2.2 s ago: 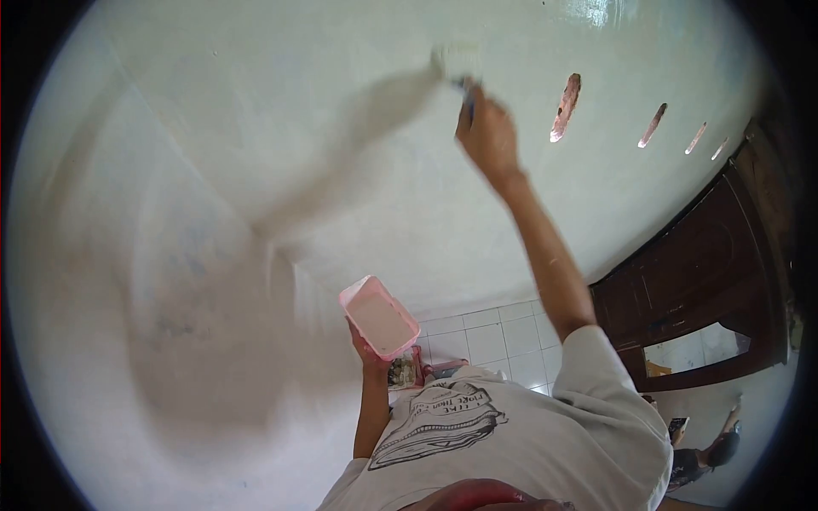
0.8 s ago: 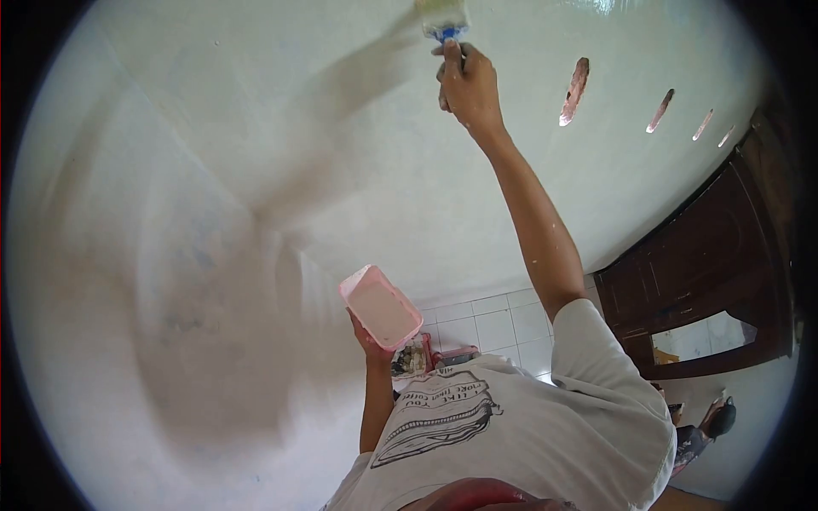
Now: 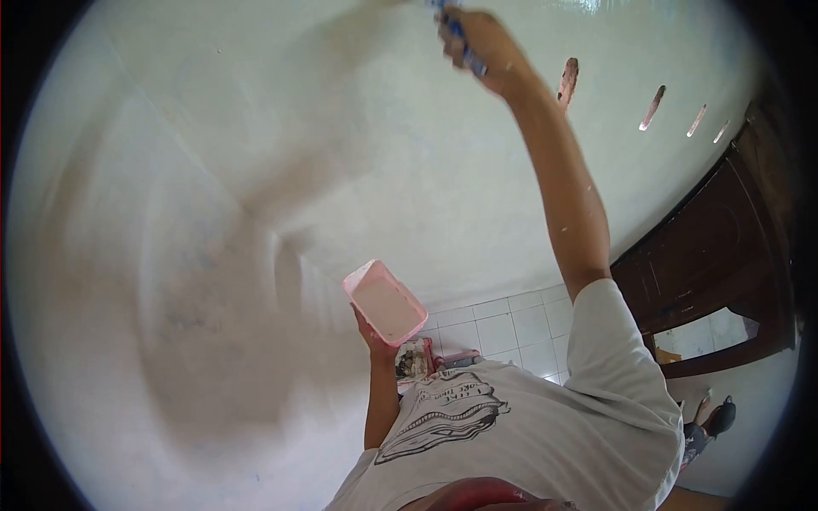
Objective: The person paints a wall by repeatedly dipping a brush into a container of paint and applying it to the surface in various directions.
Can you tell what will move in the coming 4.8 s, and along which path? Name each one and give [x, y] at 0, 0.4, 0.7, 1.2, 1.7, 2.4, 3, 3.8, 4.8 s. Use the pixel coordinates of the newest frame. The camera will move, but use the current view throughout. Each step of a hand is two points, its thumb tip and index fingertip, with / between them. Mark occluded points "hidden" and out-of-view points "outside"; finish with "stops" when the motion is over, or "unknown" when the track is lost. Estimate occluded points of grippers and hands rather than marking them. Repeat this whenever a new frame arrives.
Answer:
blue-handled paintbrush: [450, 18] [437, 202] [423, 27] [415, 187] [411, 145] [452, 123] [409, 36] [397, 157] [375, 84]
pink plastic paint container: [385, 303] [375, 311] [377, 318] [369, 324] [376, 316] [394, 315] [389, 313] [373, 314] [364, 320]
left hand: [353, 303]/[373, 282] [343, 312]/[361, 290] [345, 320]/[362, 298] [333, 325]/[351, 302] [345, 318]/[363, 296] [362, 313]/[381, 294] [360, 313]/[379, 293] [344, 318]/[365, 294] [335, 324]/[357, 298]
right hand: [446, 3]/[437, 24] [431, 202]/[432, 206] [406, 8]/[395, 25] [414, 181]/[410, 179] [408, 151]/[402, 168] [451, 133]/[447, 151] [410, 42]/[405, 66] [396, 164]/[398, 185] [370, 78]/[370, 84]

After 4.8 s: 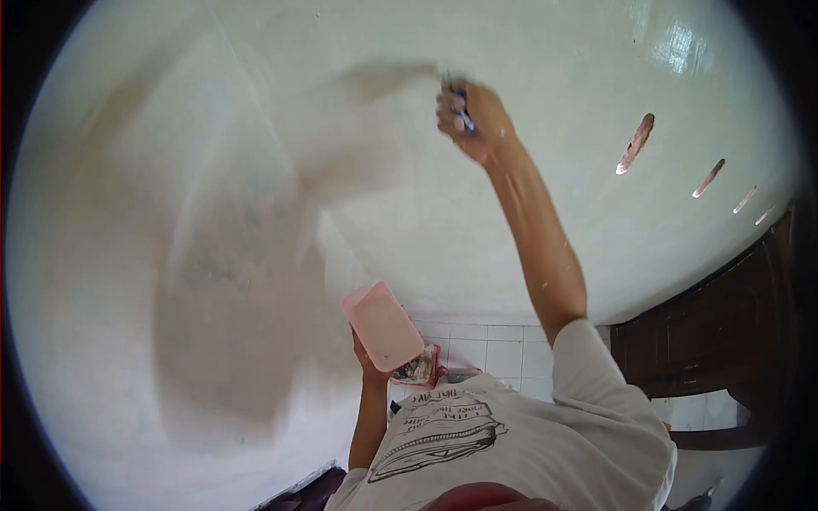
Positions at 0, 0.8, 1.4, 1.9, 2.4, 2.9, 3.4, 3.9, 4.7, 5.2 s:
blue-handled paintbrush: [456, 92] [458, 56] [457, 122] [504, 289] [508, 301] [512, 318] [508, 324] [505, 339] [521, 330] [519, 295]
pink plastic paint container: [382, 327] [398, 329] [405, 327] [405, 315] [465, 322] [470, 328] [486, 327] [495, 326] [500, 326] [464, 330]
left hand: [352, 325]/[381, 303] [369, 326]/[397, 304] [378, 322]/[406, 303] [397, 302]/[431, 288] [459, 315]/[474, 304] [447, 310]/[472, 308] [459, 310]/[484, 304] [467, 306]/[489, 304] [476, 307]/[497, 305] [445, 328]/[464, 316]
right hand: [452, 84]/[451, 91] [453, 50]/[436, 64] [463, 139]/[451, 152] [504, 299]/[497, 308] [517, 312]/[520, 308] [527, 325]/[531, 323] [529, 323]/[526, 325] [522, 334]/[520, 335] [540, 329]/[536, 329] [534, 300]/[516, 317]

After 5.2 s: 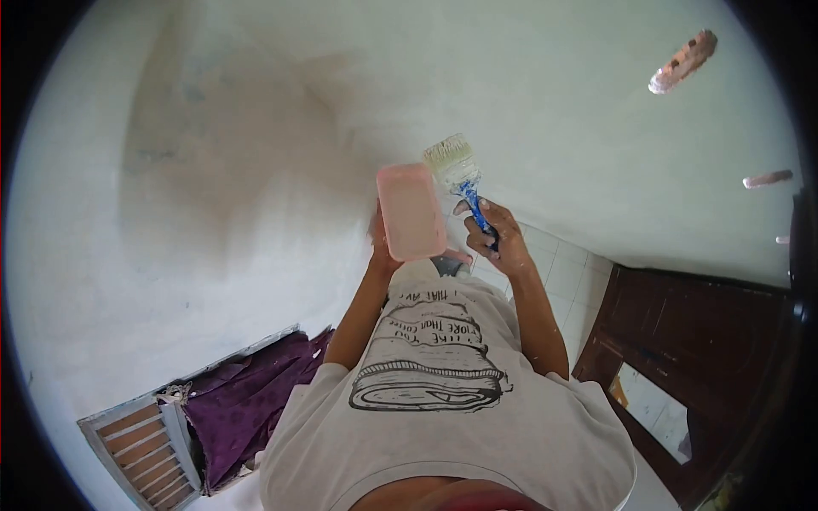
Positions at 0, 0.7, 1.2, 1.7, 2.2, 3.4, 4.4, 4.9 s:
blue-handled paintbrush: [467, 189] [312, 40] [371, 97] [334, 13] outside outside [386, 85] outside
pink plastic paint container: [412, 212] [334, 216] [319, 221] [307, 216] [314, 219] [319, 218] [323, 209] [322, 207]
left hand: [388, 205]/[416, 196] [306, 217]/[328, 197] [292, 220]/[313, 199] [281, 213]/[303, 193] [286, 218]/[312, 195] [299, 210]/[321, 192] stops
right hand: [483, 201]/[458, 214] [309, 56]/[314, 67] [358, 98]/[355, 109] [325, 22]/[318, 40] outside outside [382, 70]/[369, 87] outside

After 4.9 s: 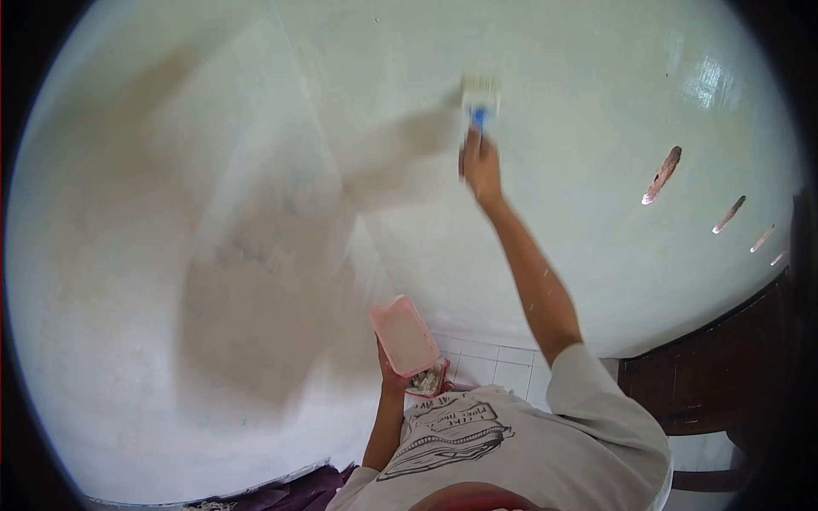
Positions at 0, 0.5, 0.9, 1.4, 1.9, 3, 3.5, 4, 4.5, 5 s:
blue-handled paintbrush: [479, 118] [444, 64] [445, 247] [431, 199] [390, 98] [385, 167] [389, 236] [528, 295] [516, 314] [513, 319]
pink plastic paint container: [404, 336] [403, 339] [406, 335] [402, 339] [379, 343] [374, 349] [373, 331] [457, 319] [480, 320] [488, 313]
left hand: [382, 333]/[399, 317] [381, 335]/[399, 317] [380, 334]/[399, 317] [379, 334]/[396, 318] [358, 341]/[375, 323] [349, 349]/[364, 328] [355, 323]/[377, 302] [451, 307]/[475, 300] [442, 303]/[466, 295] [445, 301]/[478, 283]
right hand: [473, 127]/[465, 153] [437, 71]/[422, 94] [440, 239]/[433, 247] [423, 206]/[416, 215] [387, 106]/[375, 122] [386, 161]/[385, 168] [389, 251]/[405, 273] [531, 308]/[527, 314] [536, 324]/[537, 320] [532, 329]/[526, 311]

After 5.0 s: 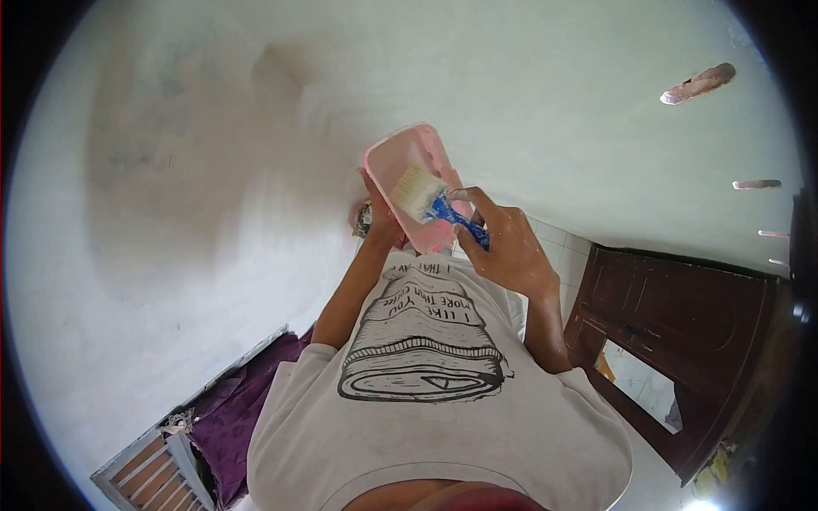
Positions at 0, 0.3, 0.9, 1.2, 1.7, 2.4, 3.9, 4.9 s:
blue-handled paintbrush: [440, 208] [436, 206] [435, 240] [417, 248] [434, 230] [447, 242] [526, 223] [385, 148]
pink plastic paint container: [417, 187] [416, 197] [416, 222] [410, 229] [423, 235] [437, 241] [437, 239] [327, 241]
left hand: [356, 170]/[409, 144] [359, 178]/[413, 155] [367, 204]/[411, 183] [362, 215]/[403, 191] [375, 219]/[414, 194] [394, 224]/[428, 199] [396, 221]/[425, 203] [286, 246]/[309, 221]
right hand: [464, 227]/[460, 200] [451, 227]/[452, 205] [450, 252]/[444, 236] [438, 258]/[431, 242] [453, 247]/[448, 232] [468, 261]/[458, 248] [529, 243]/[513, 231] [394, 156]/[380, 154]

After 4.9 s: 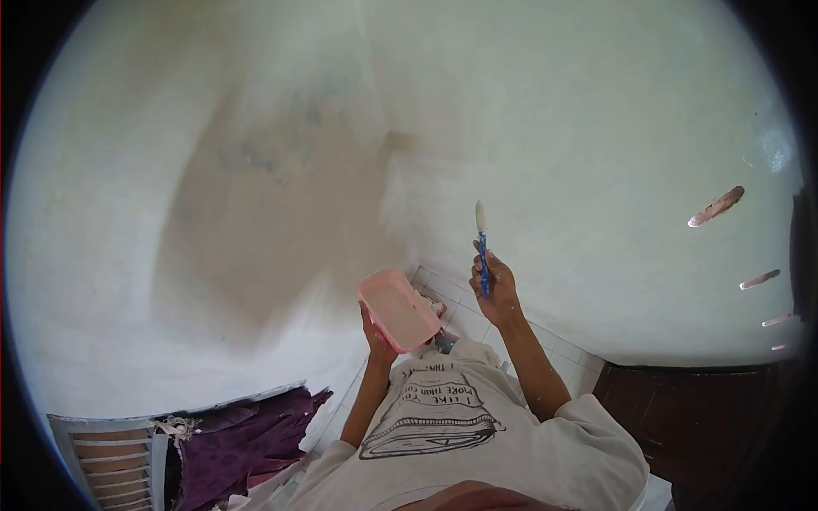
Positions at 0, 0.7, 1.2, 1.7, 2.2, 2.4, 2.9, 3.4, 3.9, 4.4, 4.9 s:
blue-handled paintbrush: [482, 243] [415, 16] [420, 98] [429, 159] [428, 37] [435, 164] [448, 102] [442, 68] [448, 122] [461, 190] [456, 190]
pink plastic paint container: [399, 310] [383, 307] [372, 305] [377, 303] [377, 296] [378, 294] [380, 288] [378, 292] [378, 293] [380, 298] [379, 300]
right hand: [489, 250]/[475, 247] [398, 26]/[402, 40] [412, 92]/[413, 94] [420, 155]/[417, 159] [413, 34]/[405, 44] [425, 160]/[422, 163] [436, 103]/[430, 107] [427, 71]/[420, 79] [442, 116]/[434, 121] [452, 188]/[448, 189] [446, 181]/[441, 185]

